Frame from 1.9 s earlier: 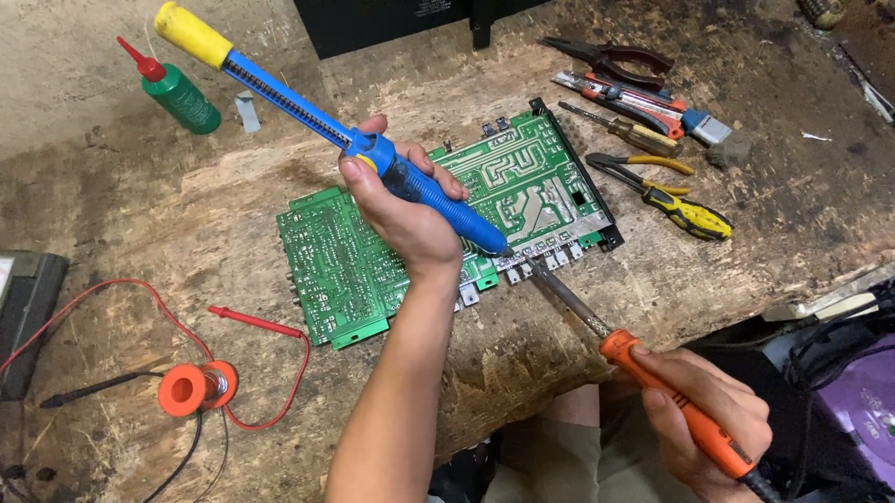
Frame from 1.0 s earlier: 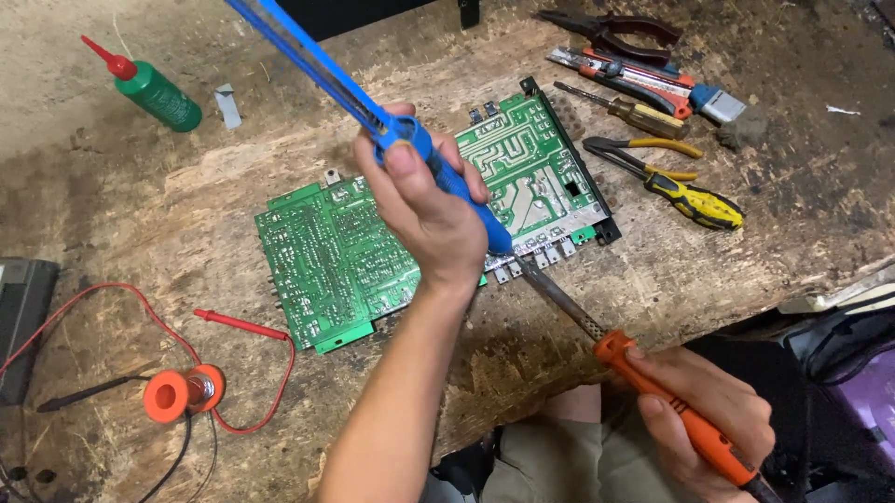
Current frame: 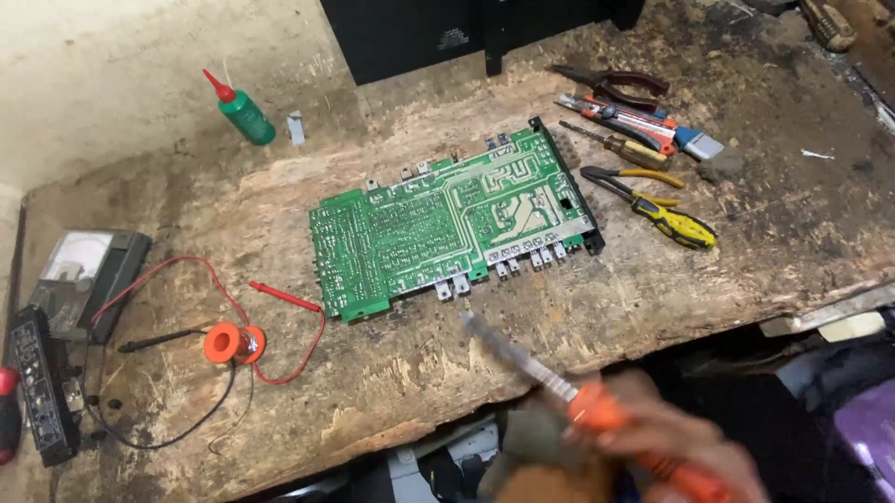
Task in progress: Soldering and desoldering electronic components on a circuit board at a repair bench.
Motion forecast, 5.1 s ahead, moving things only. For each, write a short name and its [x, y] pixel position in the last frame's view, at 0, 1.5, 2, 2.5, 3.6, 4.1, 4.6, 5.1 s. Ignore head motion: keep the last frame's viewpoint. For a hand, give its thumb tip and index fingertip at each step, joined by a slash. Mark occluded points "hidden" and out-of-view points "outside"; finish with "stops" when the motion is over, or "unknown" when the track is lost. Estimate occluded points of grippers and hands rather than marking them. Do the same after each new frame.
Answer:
blue and yellow desoldering pump: hidden [376, 147] [395, 144] [418, 121] [559, 447] [360, 147] [377, 153] [396, 147]
orange-handled soldering iron: [604, 414] [587, 332] [590, 331] [610, 335] [651, 320] [599, 336] [599, 335] [609, 336]
left hand: [601, 451]/[566, 456] [351, 161]/[377, 123] [375, 158]/[394, 122] [398, 117]/[432, 105] [567, 498]/[562, 440] [333, 158]/[367, 123] [352, 168]/[382, 129] [373, 160]/[401, 123]
right hand: [653, 495]/[598, 453] [601, 363]/[593, 332] [605, 363]/[596, 330] [636, 368]/[622, 333] [706, 381]/[659, 327] [624, 366]/[613, 336] [623, 366]/[616, 334] [632, 355]/[626, 331]

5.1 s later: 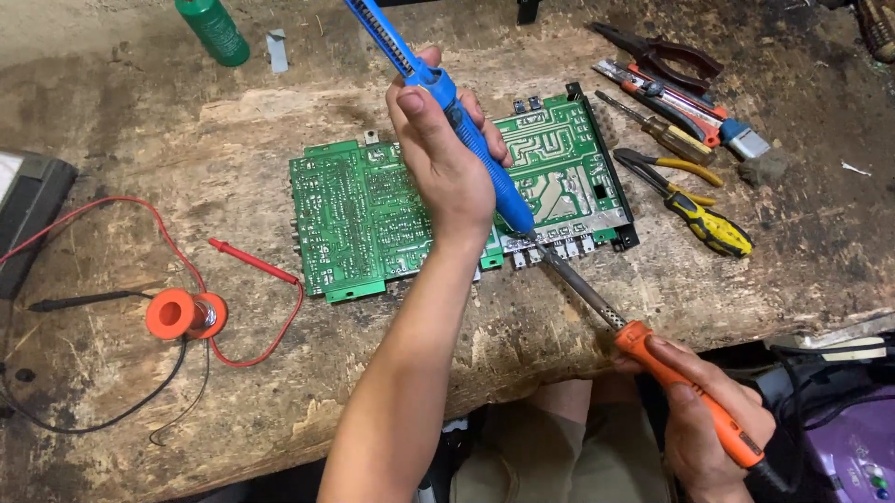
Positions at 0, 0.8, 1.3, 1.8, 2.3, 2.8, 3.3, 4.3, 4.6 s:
blue and yellow desoldering pump: [434, 89] [399, 89] outside [547, 330] [365, 104] [384, 112] [380, 115] [405, 122] [395, 128]
orange-handled soldering iron: [645, 349] [719, 375] [646, 445] [815, 225] [695, 200] [686, 211] [685, 220] [684, 223] [693, 225]
left hand: [405, 102]/[439, 58] [342, 105]/[441, 53] outside/[605, 475] [552, 378]/[564, 324] [332, 124]/[378, 67] [351, 133]/[394, 79] [351, 135]/[390, 86] [379, 147]/[415, 94] [374, 142]/[410, 108]
right hand: [673, 375]/[664, 346] [777, 449]/[742, 366] outside/[640, 460] outside/[842, 220] [734, 190]/[702, 180] [725, 196]/[698, 189] [724, 217]/[696, 201] [724, 217]/[696, 200] [737, 217]/[704, 201]

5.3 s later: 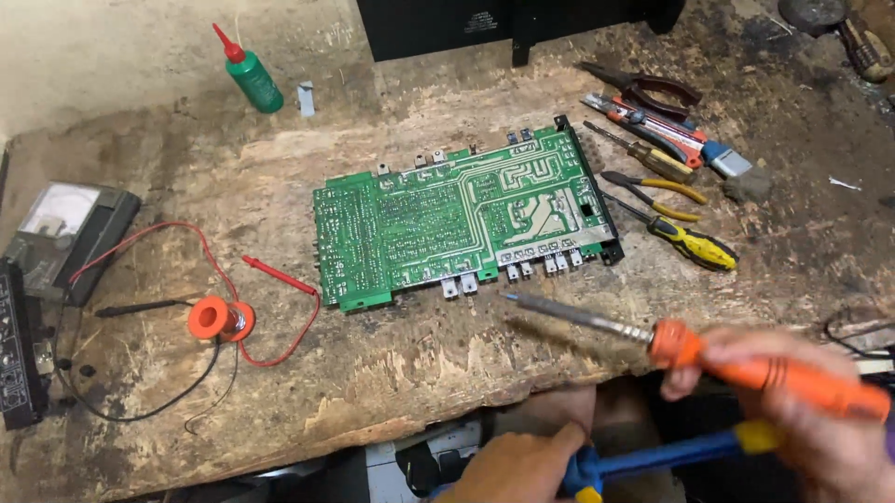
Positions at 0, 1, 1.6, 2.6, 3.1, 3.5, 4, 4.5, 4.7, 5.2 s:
blue and yellow desoldering pump: [587, 469] [732, 169] [768, 143] stops
orange-handled soldering iron: [688, 348] [891, 276] [790, 196] [668, 226] [662, 224] [664, 220] [652, 204] [660, 222] stops
left hand: outside/[582, 446] [557, 303]/[553, 293] [532, 271]/[535, 280] [535, 274]/[533, 280] [529, 275]/[530, 276] [530, 274]/[528, 273] [530, 274]/[528, 275] [529, 273]/[518, 269] [529, 270]/[523, 269] [532, 273]/[506, 269]
right hand: [771, 401]/[710, 360] [834, 304]/[859, 296] [838, 218]/[809, 182] [696, 220]/[668, 210] [690, 217]/[665, 208] [692, 213]/[665, 204] [683, 192]/[651, 192] [691, 214]/[662, 206] stops

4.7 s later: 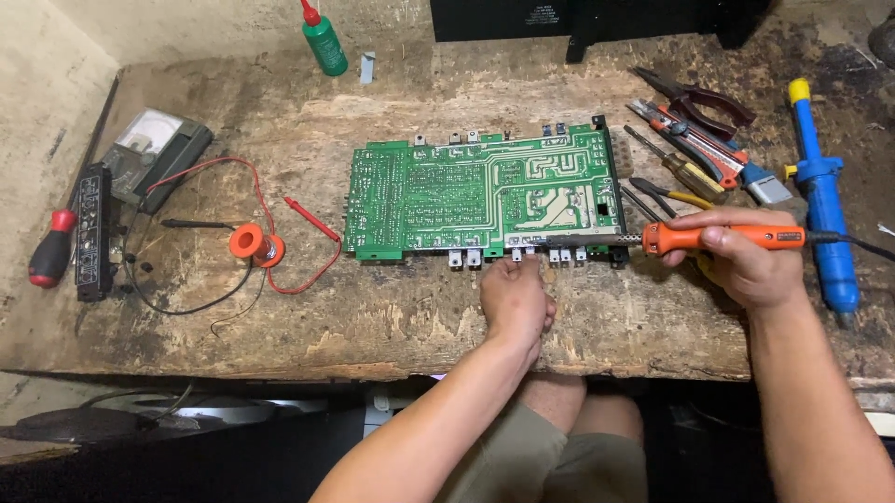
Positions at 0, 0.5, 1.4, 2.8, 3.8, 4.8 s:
orange-handled soldering iron: [673, 240] [671, 240] [674, 243] [671, 249] [677, 246] outside
small transistor with metal tab: [530, 253] [531, 252] [530, 251] [457, 299] [460, 297] hidden
left hand: [532, 260]/[529, 259] [535, 263]/[514, 257] [531, 261]/[535, 265] [453, 311]/[449, 312] [459, 313]/[450, 311] unknown
right hand: [703, 238]/[676, 223] [701, 240]/[674, 226] [707, 245]/[681, 229] [711, 249]/[687, 232] [722, 251]/[696, 232] outside

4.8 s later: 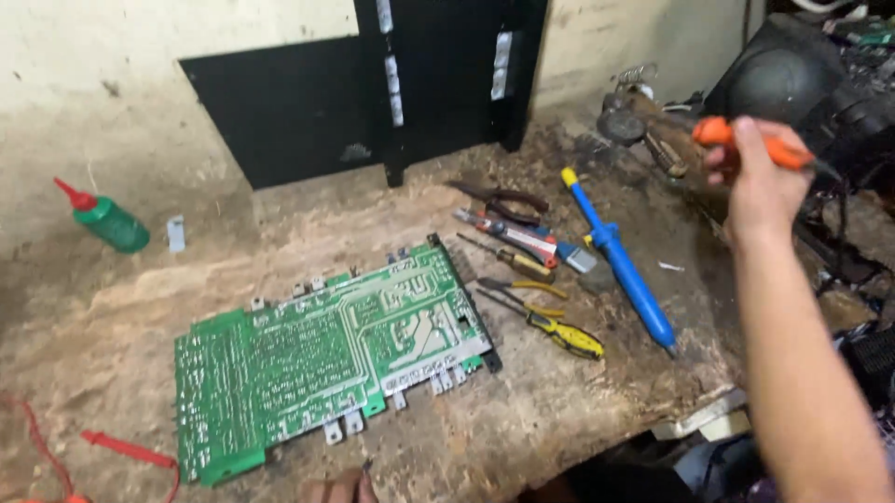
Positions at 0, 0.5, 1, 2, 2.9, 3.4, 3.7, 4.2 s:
orange-handled soldering iron: [719, 133] [690, 78] [675, 109] hidden hidden hidden hidden hidden
small transistor with metal tab: hidden hidden [367, 470] [364, 484] [375, 502] outside outside outside
orange and black utility knife: [510, 235] [510, 235] [510, 235] [531, 234] outside outside outside outside
right hand: [745, 121]/[750, 128] [724, 59]/[684, 82] [658, 119]/[628, 139] [536, 255]/[546, 232] outside outside outside outside

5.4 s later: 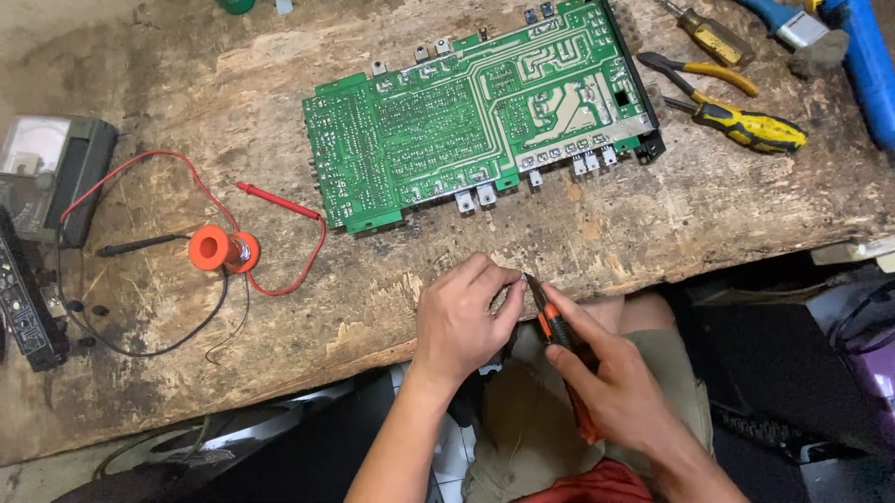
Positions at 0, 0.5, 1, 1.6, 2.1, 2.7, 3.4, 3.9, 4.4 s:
small transistor with metal tab: [522, 278] [523, 276] [525, 277] [520, 277] [521, 269] [522, 278] [458, 281] [415, 283] [415, 283]
orange and black utility knife: [564, 352] [572, 351] [580, 346] [589, 346] [571, 346] [575, 341] [653, 315] hidden hidden
left hand: [519, 280]/[516, 276] [518, 280]/[515, 278] [520, 279]/[516, 278] [523, 281]/[516, 273] [521, 274]/[516, 268] [521, 279]/[520, 272] [513, 288]/[503, 296] [359, 304]/[359, 308] [33, 209]/[31, 196]
right hand: [551, 347]/[542, 281] [562, 342]/[555, 282] [572, 338]/[564, 278] [583, 343]/[575, 281] [556, 347]/[552, 280] [560, 348]/[552, 281] [638, 308]/[649, 239] unknown

